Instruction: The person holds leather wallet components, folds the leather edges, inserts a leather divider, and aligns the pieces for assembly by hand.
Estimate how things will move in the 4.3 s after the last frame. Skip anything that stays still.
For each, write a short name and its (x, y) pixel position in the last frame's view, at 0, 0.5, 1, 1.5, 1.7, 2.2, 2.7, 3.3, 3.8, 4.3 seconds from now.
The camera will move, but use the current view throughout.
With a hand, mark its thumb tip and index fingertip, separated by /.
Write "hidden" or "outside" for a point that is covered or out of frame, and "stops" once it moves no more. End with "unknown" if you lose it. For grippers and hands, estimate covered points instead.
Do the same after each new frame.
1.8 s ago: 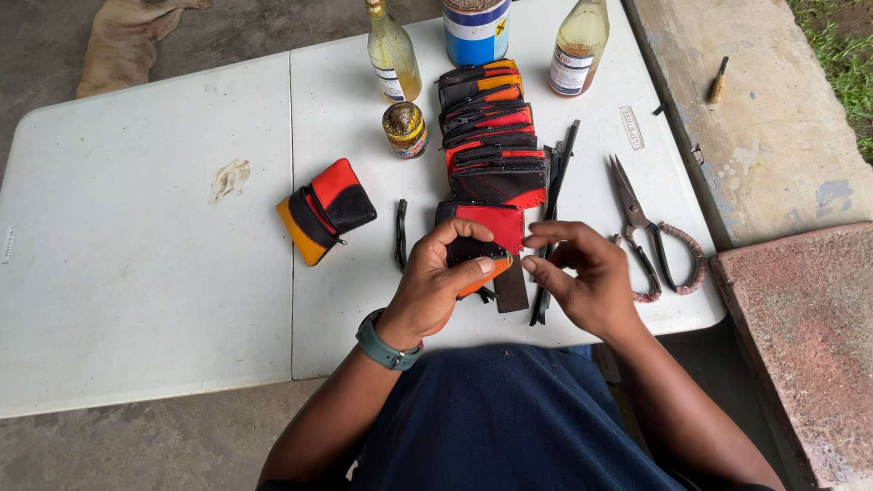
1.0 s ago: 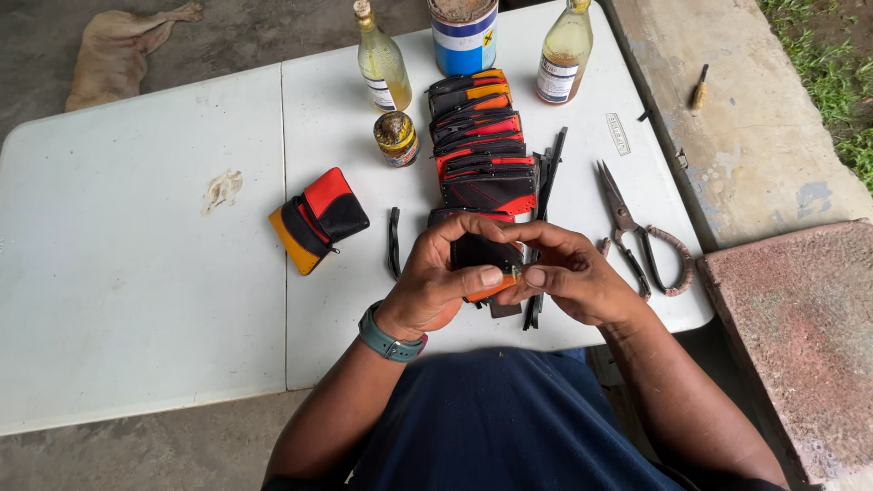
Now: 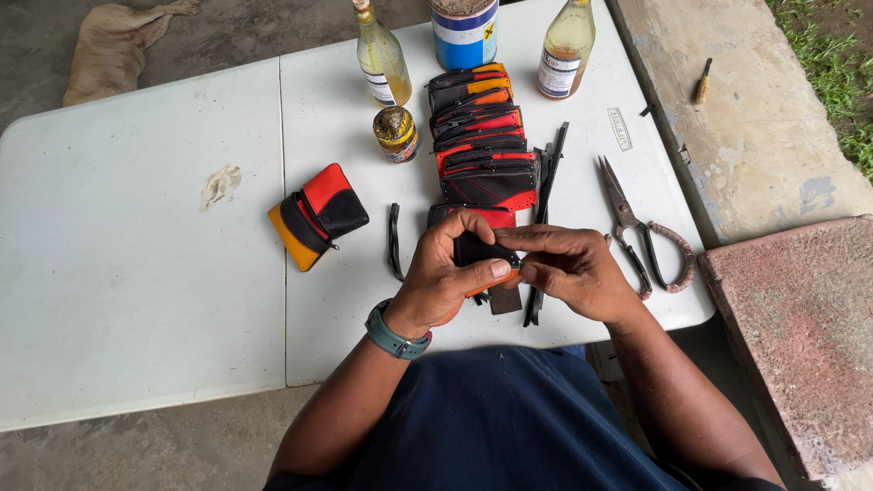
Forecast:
orange and black leather wallet: (486, 259) (489, 254) (482, 221) (479, 215) (480, 210) (476, 230) (470, 235) (477, 229) (480, 249) (460, 230)
left hand: (502, 264)/(490, 241) (502, 253)/(492, 229) (490, 229)/(488, 207) (486, 232)/(483, 206) (494, 232)/(486, 207) (486, 238)/(471, 208) (478, 228)/(464, 202) (489, 240)/(474, 225) (485, 231)/(466, 214) (470, 228)/(452, 208)
right hand: (529, 271)/(504, 238) (546, 236)/(505, 226) (514, 231)/(518, 213) (505, 239)/(520, 210) (504, 239)/(522, 218) (521, 244)/(514, 226) (538, 225)/(532, 205) (524, 237)/(521, 235) (514, 233)/(529, 232) (592, 219)/(586, 246)

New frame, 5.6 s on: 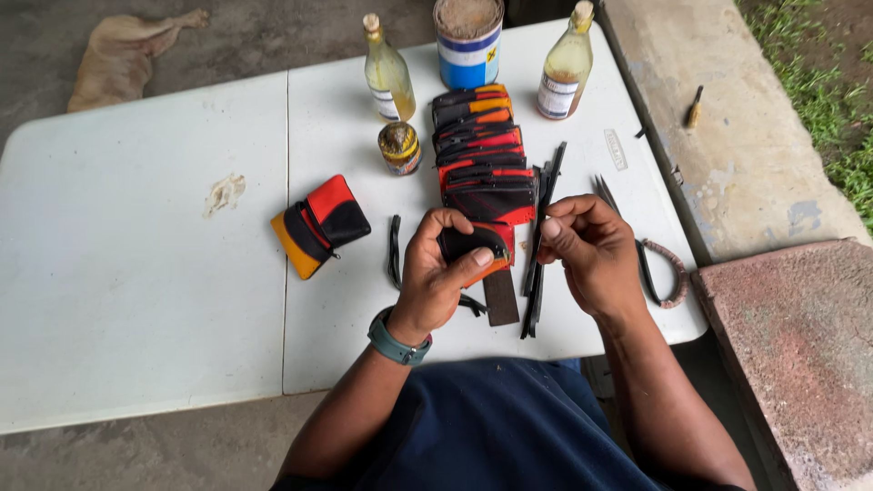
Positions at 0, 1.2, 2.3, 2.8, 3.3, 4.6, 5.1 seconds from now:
orange and black leather wallet: (475, 252) (478, 236) (496, 279) (504, 280) (495, 274) (504, 257) (495, 273)
left hand: (486, 253)/(471, 230) (488, 249)/(474, 222) (496, 283)/(484, 268) (517, 304)/(500, 282) (515, 288)/(501, 272) (502, 273)/(495, 223) (495, 245)/(496, 231)
right hand: (547, 222)/(546, 208) (538, 259)/(534, 229) (532, 285)/(500, 245) (532, 306)/(507, 251) (525, 294)/(498, 253) (516, 265)/(506, 227) (506, 259)/(503, 258)

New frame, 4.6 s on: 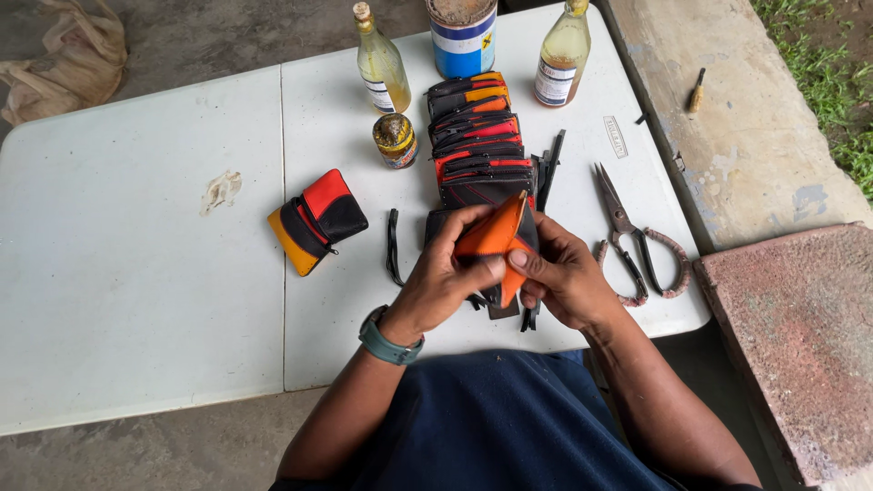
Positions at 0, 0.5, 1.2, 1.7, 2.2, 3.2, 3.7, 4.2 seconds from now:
orange and black leather wallet: (501, 245) (492, 263) (505, 279) (499, 280) (497, 276) (503, 280) (504, 278) (495, 289)
left hand: (498, 262)/(491, 211) (491, 233)/(493, 218) (494, 240)/(495, 220) (484, 234)/(489, 226) (482, 226)/(489, 217) (491, 228)/(494, 225) (472, 231)/(488, 224) (502, 279)/(496, 276)
right hand: (513, 254)/(503, 214) (503, 248)/(500, 246) (506, 245)/(513, 226) (519, 232)/(511, 226) (511, 235)/(509, 223) (515, 234)/(515, 224) (525, 253)/(524, 239) (508, 296)/(501, 284)

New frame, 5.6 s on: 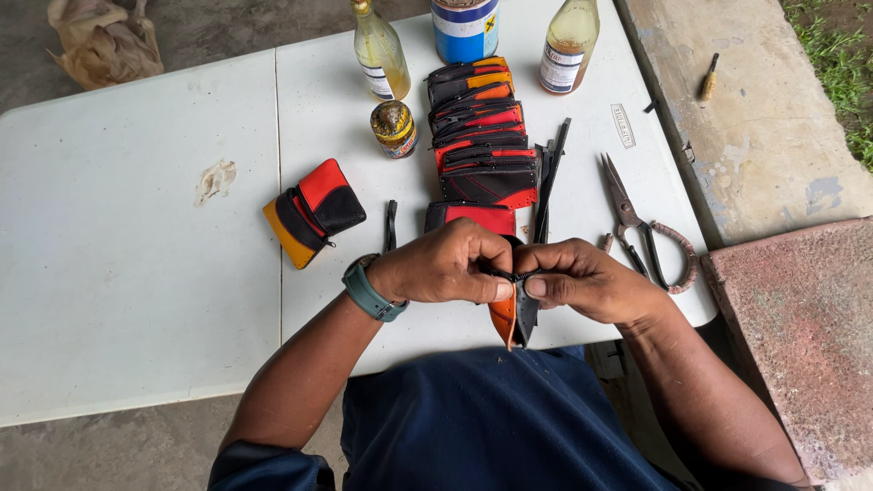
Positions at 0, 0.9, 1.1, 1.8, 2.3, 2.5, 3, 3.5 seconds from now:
orange and black leather wallet: (511, 300) (509, 305) (509, 309) (502, 289) (497, 280) (500, 287) (510, 303) (507, 290)
left hand: (511, 296)/(494, 295) (507, 318)/(517, 273) (506, 323)/(511, 277) (501, 296)/(506, 258) (502, 275)/(509, 231) (504, 325)/(533, 228) (506, 337)/(539, 265) (510, 314)/(517, 247)
right hand: (529, 289)/(519, 297) (531, 318)/(504, 304) (527, 323)/(506, 313) (506, 310)/(497, 297) (511, 273)/(508, 283) (525, 277)/(514, 278) (536, 335)/(508, 309) (519, 322)/(504, 306)

